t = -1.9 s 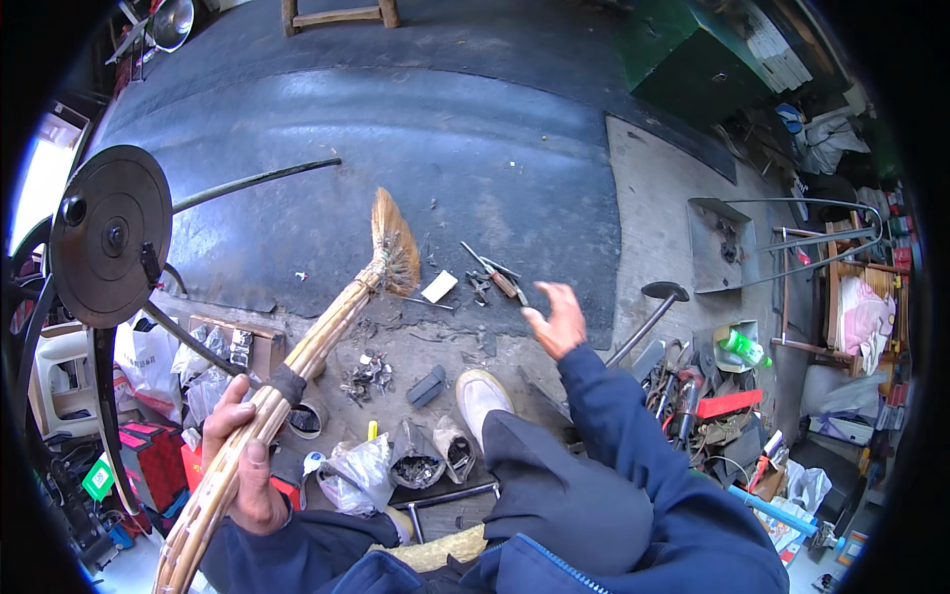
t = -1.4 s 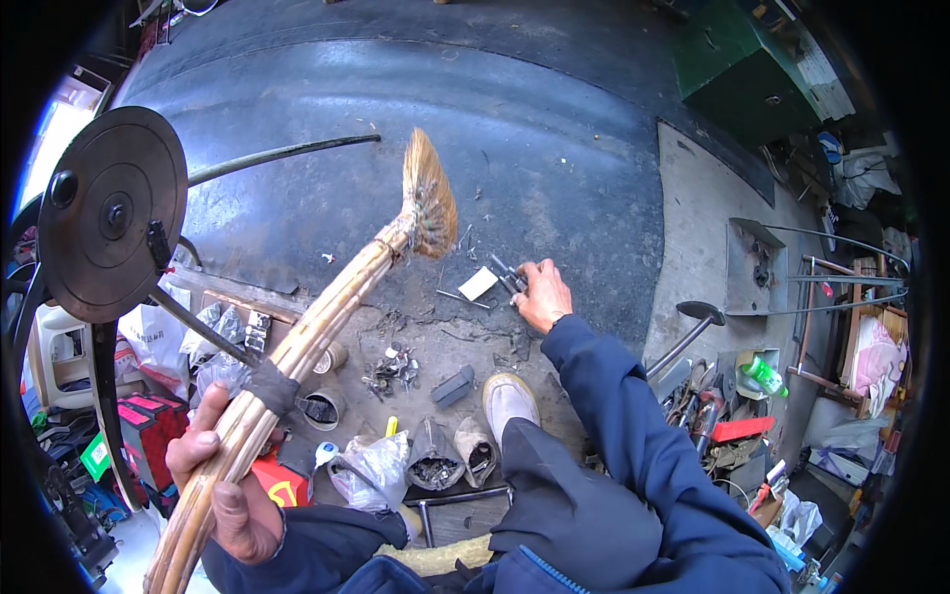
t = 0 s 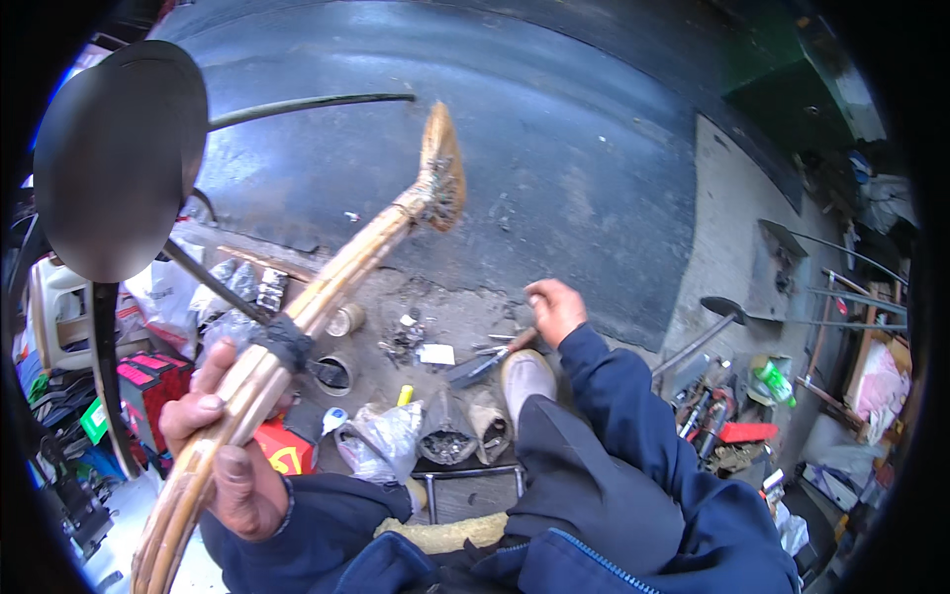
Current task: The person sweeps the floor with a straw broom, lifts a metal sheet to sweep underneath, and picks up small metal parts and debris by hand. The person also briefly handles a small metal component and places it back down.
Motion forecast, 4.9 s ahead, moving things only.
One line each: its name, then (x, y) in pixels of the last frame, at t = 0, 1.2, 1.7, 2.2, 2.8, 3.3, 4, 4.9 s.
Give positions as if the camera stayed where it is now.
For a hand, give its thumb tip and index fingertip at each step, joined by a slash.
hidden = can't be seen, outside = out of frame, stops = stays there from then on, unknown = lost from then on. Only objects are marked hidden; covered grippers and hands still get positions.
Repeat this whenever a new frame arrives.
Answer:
straw broom: (330, 290) (375, 272) (461, 277) (490, 296) (648, 292) (706, 255) (663, 194) (438, 189)
left hand: (227, 459)/(200, 392) (227, 448)/(208, 387) (280, 464)/(259, 372) (306, 547)/(253, 413) (701, 304)/(683, 247) (312, 473)/(295, 436) (318, 445)/(300, 410) (323, 469)/(300, 435)
right hand: (536, 305)/(529, 294) (534, 327)/(526, 313) (637, 313)/(649, 294) (640, 301)/(658, 280) (617, 241)/(637, 186) (718, 275)/(718, 254) (726, 248)/(713, 195) (513, 239)/(496, 201)

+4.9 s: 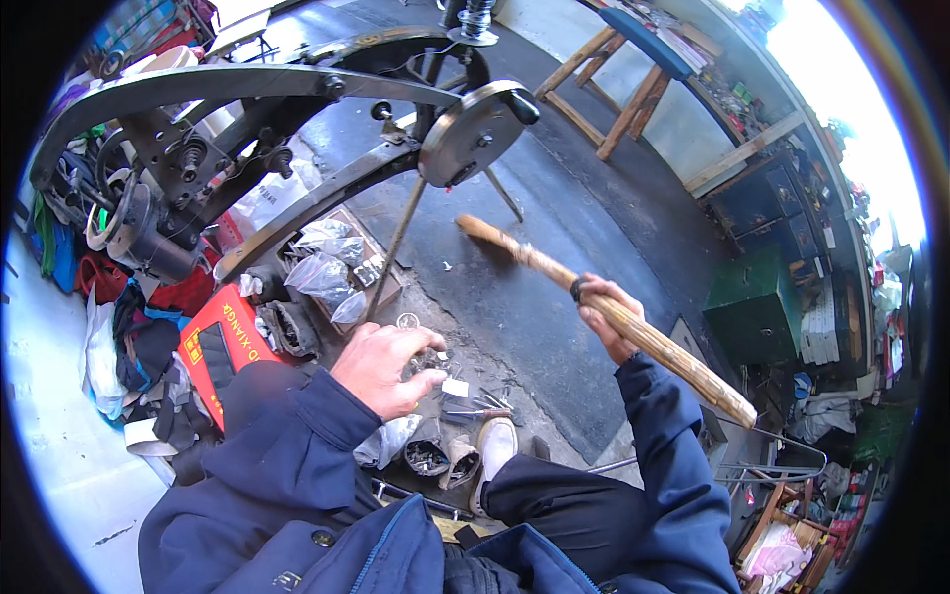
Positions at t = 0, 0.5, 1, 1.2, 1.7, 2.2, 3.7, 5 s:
straw broom: (567, 279) (592, 381) (571, 419) (623, 417) (622, 448) (690, 344) (583, 472) (650, 404)
left hand: (438, 379)/(439, 349) (434, 381)/(438, 351) (405, 340)/(406, 315) (406, 340)/(410, 315) (414, 345)/(418, 322) (414, 351)/(417, 327) (426, 343)/(430, 321) (439, 396)/(442, 366)
right hand: (588, 317)/(587, 298) (629, 427)/(622, 397) (595, 463)/(593, 436) (652, 463)/(651, 435) (642, 482)/(645, 461) (685, 346)/(690, 340) (593, 511)/(597, 491) (687, 448)/(685, 421)

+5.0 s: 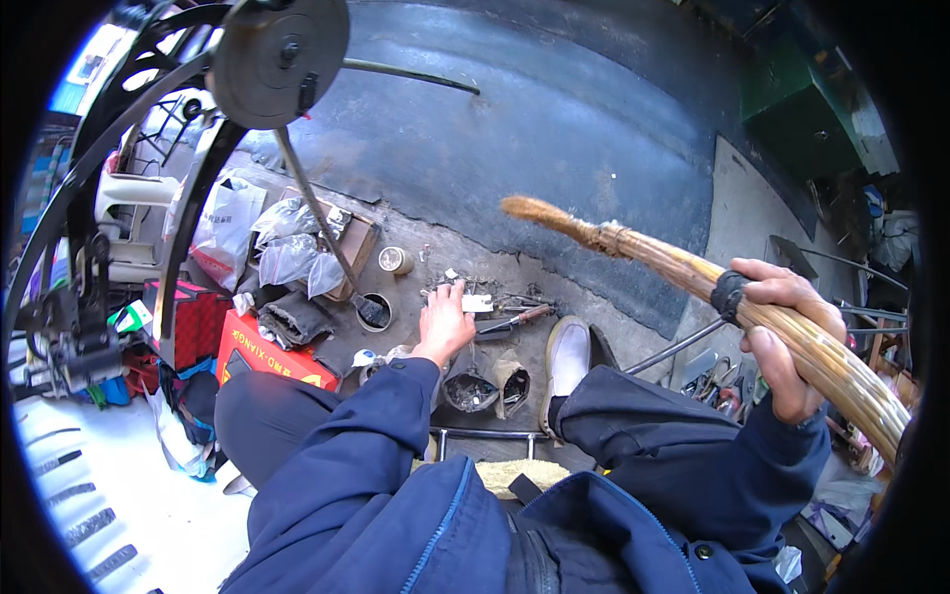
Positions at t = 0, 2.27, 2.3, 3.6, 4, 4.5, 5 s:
straw broom: (690, 272) (681, 261) (681, 261) (680, 257) (681, 258) (678, 255) (681, 262)
left hand: (469, 318)/(460, 284) (477, 294)/(476, 292) (482, 293)/(480, 291) (494, 310)/(487, 303) (490, 300)/(494, 291) (485, 291)/(478, 288) (463, 314)/(465, 295)
right hand: (763, 342)/(753, 289) (755, 317)/(755, 278) (755, 318)/(755, 279) (751, 315)/(750, 273) (752, 315)/(752, 276) (749, 303)/(746, 267) (740, 282)/(731, 265)

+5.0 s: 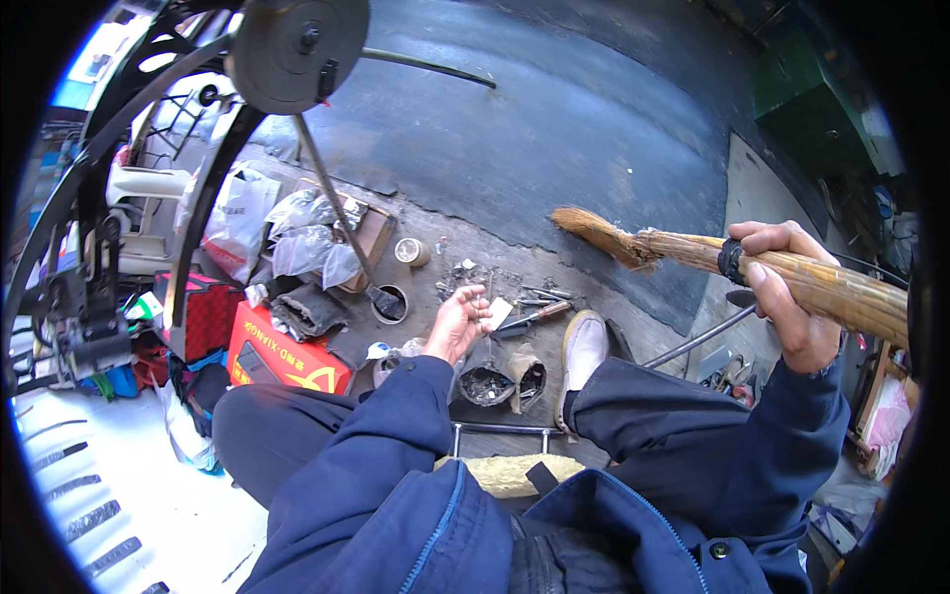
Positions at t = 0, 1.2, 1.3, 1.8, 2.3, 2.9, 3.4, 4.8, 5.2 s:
left hand: (479, 307)/(481, 288) (475, 321)/(483, 312) (470, 314)/(477, 304) (443, 315)/(439, 305) (432, 306)/(425, 295) (447, 293)/(439, 296) (444, 294)/(433, 288) stops
right hand: (762, 273)/(751, 256) (766, 251)/(755, 238) stops

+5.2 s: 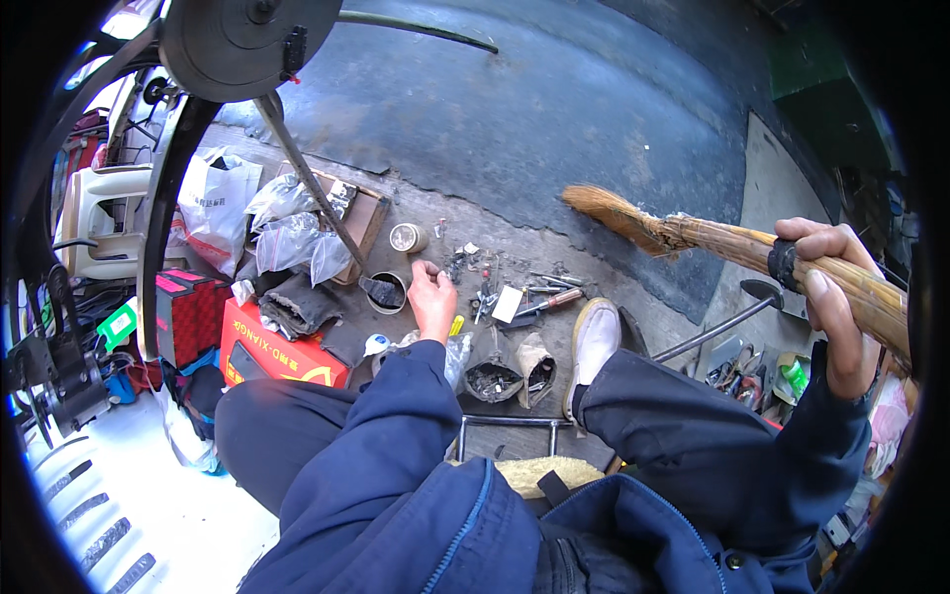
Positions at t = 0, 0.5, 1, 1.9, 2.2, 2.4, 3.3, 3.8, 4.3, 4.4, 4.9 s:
straw broom: (745, 248) (744, 247) (737, 245) (744, 246) (745, 244) (742, 243) (744, 246) (743, 245) (741, 256) (740, 268) (702, 393)
small metal pin: hidden hidden hidden hidden hidden hidden hidden (453, 284) (452, 252) (457, 230) (743, 282)
left hand: (443, 276)/(436, 272) (416, 270)/(417, 278) (307, 226)/(302, 217) (448, 301)/(435, 281) (447, 309)/(441, 296) (448, 308)/(443, 291) (472, 294)/(466, 284) (465, 288)/(458, 278) (452, 240)/(460, 248) (457, 221)/(465, 222) (735, 288)/(740, 279)
right hand: (819, 283)/(802, 254) (808, 269)/(790, 244) (800, 266)/(786, 243) (811, 273)/(794, 249) (812, 268)/(797, 245) (813, 267)/(796, 243) (818, 279)/(802, 249) (820, 279)/(802, 249) (797, 311)/(789, 265) (782, 350)/(779, 284) (806, 339)/(776, 293)

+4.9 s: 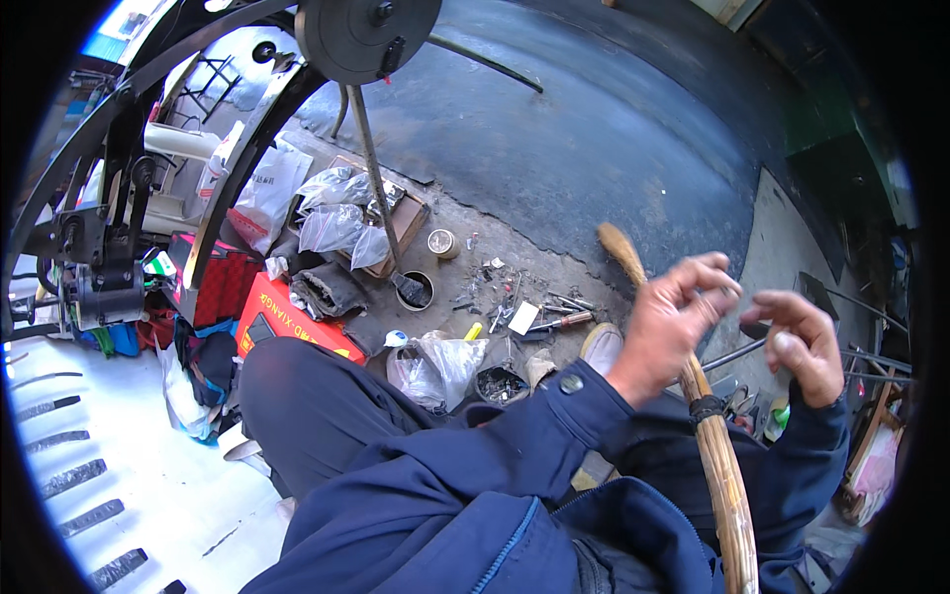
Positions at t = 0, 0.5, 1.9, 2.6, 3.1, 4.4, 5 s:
straw broom: (696, 386) (696, 386) (696, 386) (696, 386) (696, 386) (732, 337) (749, 288)
small metal pin: (732, 291) (738, 308) (760, 308) (691, 462) (684, 466) hidden hidden
left hand: (725, 295)/(730, 289) (738, 314)/(738, 303) (533, 259)/(517, 275) (487, 284)/(494, 275) (481, 298)/(486, 288) (426, 199)/(418, 195) (422, 205)/(415, 198)
right hand: (787, 339)/(762, 305) (739, 323)/(732, 320) (774, 320)/(764, 297) (690, 461)/(691, 463) (686, 468)/(688, 467) (795, 431)/(812, 395) (841, 368)/(847, 320)

